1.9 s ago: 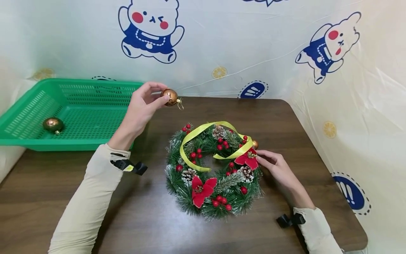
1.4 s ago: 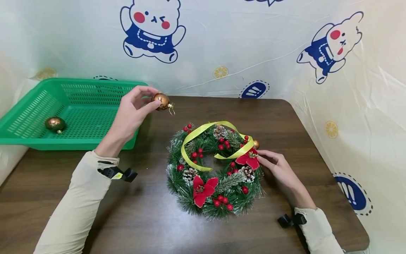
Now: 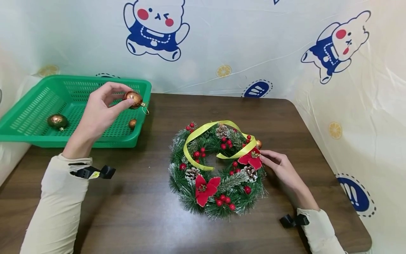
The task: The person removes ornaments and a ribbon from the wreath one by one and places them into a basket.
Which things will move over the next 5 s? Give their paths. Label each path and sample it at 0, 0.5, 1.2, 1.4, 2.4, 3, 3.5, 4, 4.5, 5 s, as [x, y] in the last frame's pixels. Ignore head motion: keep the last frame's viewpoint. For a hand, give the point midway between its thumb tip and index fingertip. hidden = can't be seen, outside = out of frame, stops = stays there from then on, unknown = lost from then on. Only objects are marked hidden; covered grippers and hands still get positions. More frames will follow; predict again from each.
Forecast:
large shiny bronze ball ornament: [133, 100] [126, 101] [117, 102] [116, 104] [120, 126] stops
left hand: [125, 95] [119, 97] [111, 98] [110, 99] [109, 101] [114, 98] [122, 99] [146, 106] [167, 111] [187, 108]
right hand: [253, 155] [253, 156] [253, 155] [253, 155] [253, 156] [253, 156] [253, 156] [253, 155] [255, 149] [250, 144]

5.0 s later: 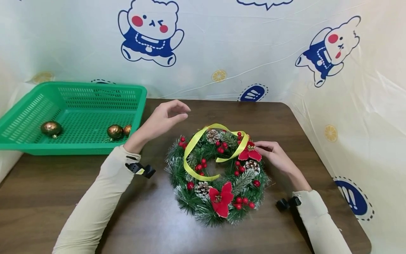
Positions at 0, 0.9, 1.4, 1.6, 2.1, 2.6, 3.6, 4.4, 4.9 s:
small glittery gold ornament: hidden [197, 137] [197, 137] [198, 136] [197, 134] [195, 130] [195, 125] [178, 128] [163, 128]
green Christmas wreath: [216, 175] [214, 187] stops
left hand: [182, 113] [192, 126] [191, 130] [192, 133] [193, 134] [191, 129] [190, 123] [174, 127] [159, 127]

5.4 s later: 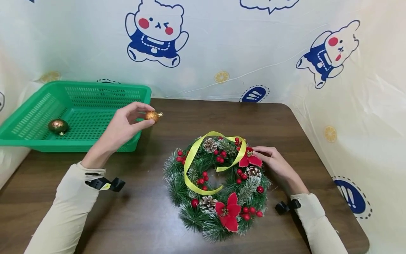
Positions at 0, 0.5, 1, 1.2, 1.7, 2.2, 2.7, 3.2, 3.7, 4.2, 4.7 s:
small glittery gold ornament: [152, 116] [136, 108] [120, 105] [116, 105] [105, 103] [96, 104] [95, 108] [76, 122] [54, 137] stops
left hand: [147, 115] [130, 106] [114, 103] [110, 102] [99, 101] [91, 102] [89, 103] [92, 104] [102, 103] [122, 103] [169, 116]

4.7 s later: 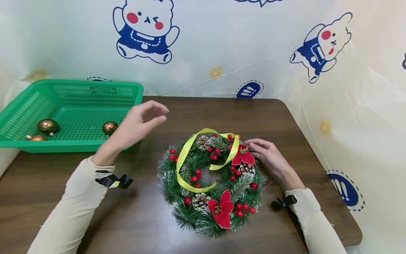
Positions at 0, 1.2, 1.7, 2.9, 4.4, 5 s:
small smooth gold ball ornament: [237, 138] [237, 138] [237, 138] [237, 138] [227, 128] [220, 121]
left hand: [160, 114] [216, 119] [228, 116] [233, 133] [224, 124] [217, 118]

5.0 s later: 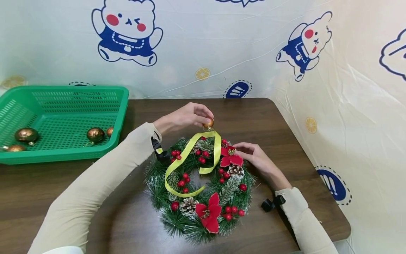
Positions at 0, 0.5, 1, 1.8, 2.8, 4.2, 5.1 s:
small smooth gold ball ornament: [208, 123] [203, 115] [181, 107] [109, 108] [79, 108] [39, 147] [39, 147]
left hand: [205, 120] [199, 111] [174, 103] [97, 105] [70, 104] [71, 114] [122, 128]
right hand: [227, 150] [227, 150] [227, 150] [226, 151] [231, 149] [230, 150] [222, 144]

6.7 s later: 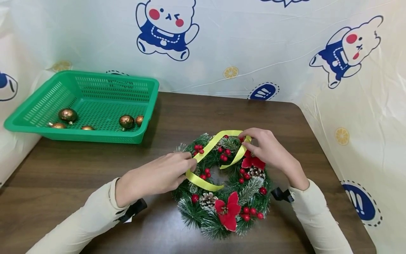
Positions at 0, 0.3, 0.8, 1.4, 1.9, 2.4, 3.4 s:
yellow ribbon: [221, 133] [223, 133] [228, 132] [223, 123] [210, 116] [179, 106] [105, 99]
left hand: [182, 177] [184, 175] [191, 166] [179, 141] [156, 136] [120, 127] [61, 104]
right hand: [235, 142] [240, 142] [254, 135] [259, 127] [247, 127] [216, 118] [127, 108]

